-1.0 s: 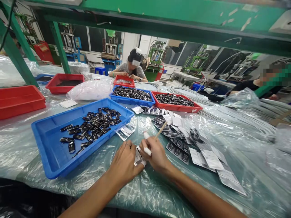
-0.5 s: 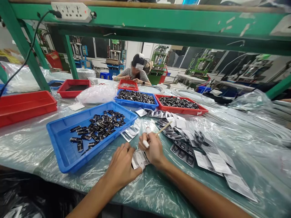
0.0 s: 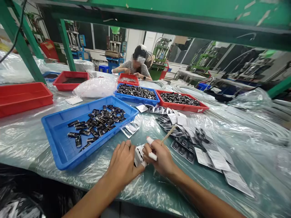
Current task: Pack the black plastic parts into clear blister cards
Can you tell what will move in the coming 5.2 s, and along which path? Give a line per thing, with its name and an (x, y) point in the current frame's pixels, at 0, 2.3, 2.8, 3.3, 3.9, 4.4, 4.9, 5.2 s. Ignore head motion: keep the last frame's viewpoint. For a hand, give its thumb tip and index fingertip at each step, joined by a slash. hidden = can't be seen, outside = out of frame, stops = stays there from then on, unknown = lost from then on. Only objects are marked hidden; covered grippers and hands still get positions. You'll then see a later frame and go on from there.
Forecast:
blister card with white backing: (140, 156) (144, 126) (145, 126) (145, 128) (140, 122) (139, 122) (141, 125) (144, 132)
left hand: (140, 161)/(135, 151) (142, 126)/(144, 120) (149, 125)/(149, 123) (151, 127)/(149, 125) (141, 122)/(141, 117) (146, 124)/(141, 119) (145, 128)/(141, 122) (143, 138)/(142, 119)

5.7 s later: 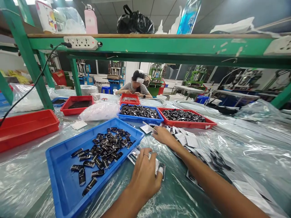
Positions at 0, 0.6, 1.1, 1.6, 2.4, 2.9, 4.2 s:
thin wooden stick: (149, 126) (170, 126) (207, 147) (161, 157) (155, 160) (159, 177) hidden
blister card with white backing: (158, 167) (159, 159) (150, 204) (150, 208) (141, 211) (139, 208) (140, 184)
blister card with white backing: (146, 129) (162, 133) (161, 163) stops
left hand: (159, 171)/(158, 155) (150, 159)/(156, 149) (142, 194)/(145, 178) (152, 210)/(146, 186) outside/(139, 197) (140, 214)/(136, 196) (136, 192)/(131, 176)
right hand: (154, 135)/(154, 135) (169, 141)/(168, 134) (181, 155)/(182, 169) (147, 163)/(154, 183) (138, 166)/(145, 187) (140, 184)/(152, 212) (164, 161)/(161, 151)

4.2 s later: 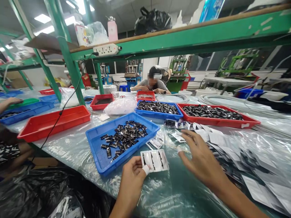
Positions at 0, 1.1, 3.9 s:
blister card with white backing: (154, 160) (113, 131) (110, 129)
left hand: (150, 164)/(147, 156) (109, 127)/(111, 127) (113, 128)/(109, 125)
right hand: (178, 147)/(175, 139) (118, 137)/(114, 126) (121, 129)/(115, 123)

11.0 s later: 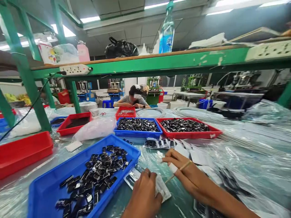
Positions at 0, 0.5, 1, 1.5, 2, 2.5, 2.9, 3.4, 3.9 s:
thin wooden stick: (177, 172) (171, 134) (162, 140) (187, 164) (187, 169) (171, 158) (171, 151) (171, 155) (171, 160)
blister card with white backing: (161, 188) (163, 191) (164, 191) (166, 195) (164, 193) (164, 192) (161, 192) (162, 194) (157, 197)
left hand: (158, 196)/(156, 174) (164, 210)/(156, 175) (164, 211)/(159, 176) (168, 212)/(159, 176) (165, 205)/(161, 183) (167, 204)/(160, 181) (165, 203)/(160, 184) (165, 203)/(160, 185) (157, 207)/(152, 187)
right hand: (169, 163)/(163, 168) (166, 134)/(160, 132) (161, 140)/(156, 137) (181, 162)/(172, 163) (184, 162)/(191, 182) (165, 154)/(170, 168) (160, 154)/(166, 170) (171, 169)/(179, 186) (155, 156)/(160, 172)

